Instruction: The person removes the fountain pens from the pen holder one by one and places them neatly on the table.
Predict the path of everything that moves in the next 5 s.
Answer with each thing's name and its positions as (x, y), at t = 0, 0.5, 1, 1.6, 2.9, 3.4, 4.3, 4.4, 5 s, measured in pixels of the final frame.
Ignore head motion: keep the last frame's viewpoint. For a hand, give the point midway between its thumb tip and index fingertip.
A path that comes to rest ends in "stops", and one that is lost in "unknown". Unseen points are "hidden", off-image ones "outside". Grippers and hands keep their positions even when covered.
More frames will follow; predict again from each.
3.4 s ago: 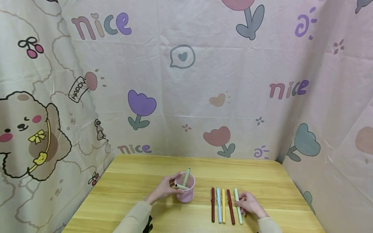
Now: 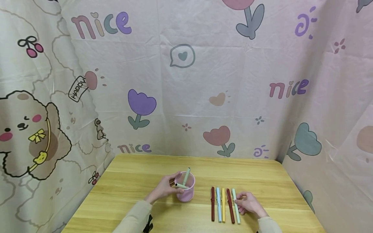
right hand: (233, 204) (233, 205) (233, 204) (231, 197) (193, 178) (185, 175) (184, 177) stops

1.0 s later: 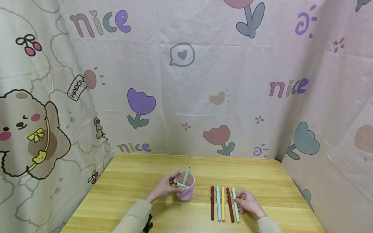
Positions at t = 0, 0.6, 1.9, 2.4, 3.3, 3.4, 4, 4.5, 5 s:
right hand: (233, 203) (231, 196) (193, 177) (185, 175) (184, 176) (184, 176) (186, 177) (189, 175) (193, 174)

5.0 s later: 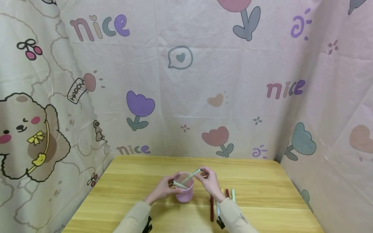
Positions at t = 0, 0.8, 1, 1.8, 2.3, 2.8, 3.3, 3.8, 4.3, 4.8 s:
light green fountain pen: (191, 176) (199, 173) (202, 173) (212, 171) (220, 174) (229, 176) (235, 180) (239, 184) (240, 188) (242, 192)
right hand: (192, 175) (202, 173) (205, 173) (217, 172) (224, 171) (231, 172) (235, 174) (236, 176) (238, 181) (239, 185)

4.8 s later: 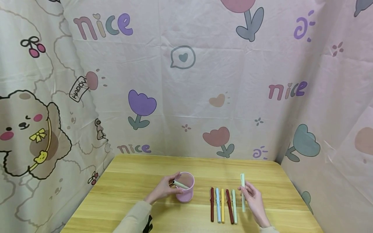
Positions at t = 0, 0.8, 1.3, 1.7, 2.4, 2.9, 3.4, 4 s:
light green fountain pen: (243, 192) (243, 199) (242, 202) (243, 203) (243, 206) (242, 209) stops
right hand: (239, 186) (239, 194) (239, 197) (239, 200) (239, 205) stops

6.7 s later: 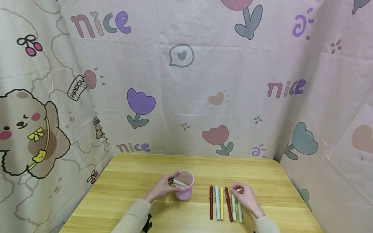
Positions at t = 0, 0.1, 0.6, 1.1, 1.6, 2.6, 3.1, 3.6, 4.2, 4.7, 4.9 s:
light green fountain pen: (181, 183) (181, 183) (181, 183) (181, 183) (181, 183) (178, 182) (180, 179) (184, 177) (188, 175) (190, 173) (193, 171)
right hand: (228, 192) (225, 190) (204, 184) (187, 181) (179, 185) (173, 186) (176, 184) (180, 181) (183, 175) (187, 170) (190, 168)

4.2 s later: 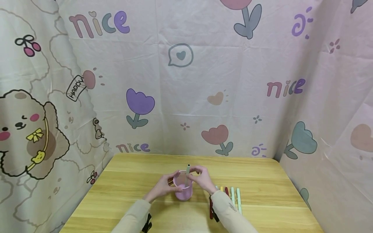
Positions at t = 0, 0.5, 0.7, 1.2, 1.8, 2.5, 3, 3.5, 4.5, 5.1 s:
light green fountain pen: (188, 175) (190, 173) (192, 171) (201, 170) (208, 170) (221, 174) (232, 177) (241, 184) (249, 192) (247, 200)
right hand: (182, 175) (187, 170) (190, 168) (198, 165) (208, 165) (220, 172) (230, 175) (239, 179) (246, 187) (244, 194)

